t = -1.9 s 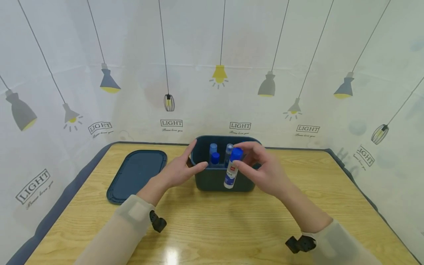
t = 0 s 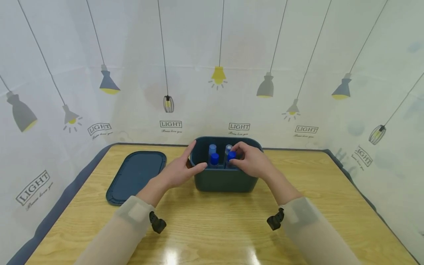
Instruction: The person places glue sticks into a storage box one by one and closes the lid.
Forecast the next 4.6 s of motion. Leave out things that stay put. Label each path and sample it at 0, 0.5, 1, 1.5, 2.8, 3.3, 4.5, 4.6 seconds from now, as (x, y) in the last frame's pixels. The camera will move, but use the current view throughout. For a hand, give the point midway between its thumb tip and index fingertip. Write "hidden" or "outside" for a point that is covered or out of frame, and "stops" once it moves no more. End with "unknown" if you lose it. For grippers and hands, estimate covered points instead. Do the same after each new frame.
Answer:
left hand: (203, 151) (203, 151) (202, 151) (202, 151) (181, 150) (159, 155) (117, 184) (116, 184)
right hand: (230, 155) (229, 157) (228, 157) (228, 156) (254, 158) (256, 158) (260, 157) (260, 157)

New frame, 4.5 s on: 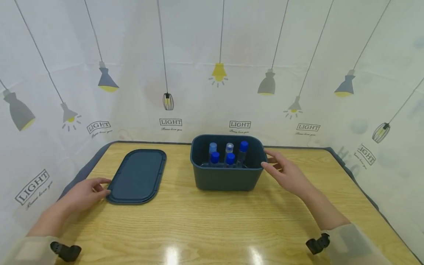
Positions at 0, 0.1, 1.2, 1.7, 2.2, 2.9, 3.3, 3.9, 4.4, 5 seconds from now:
dark blue storage box lid: (138, 176) (138, 176) (137, 177) (150, 164) (171, 143) (181, 132) (201, 125) (231, 131) (233, 135) (230, 150)
left hand: (116, 183) (116, 182) (115, 179) (132, 166) (150, 147) (165, 127) (181, 122) (208, 132) (206, 136) (204, 161)
right hand: (261, 156) (261, 156) (262, 156) (262, 156) (262, 156) (262, 156) (261, 153) (261, 131) (258, 136) (259, 162)

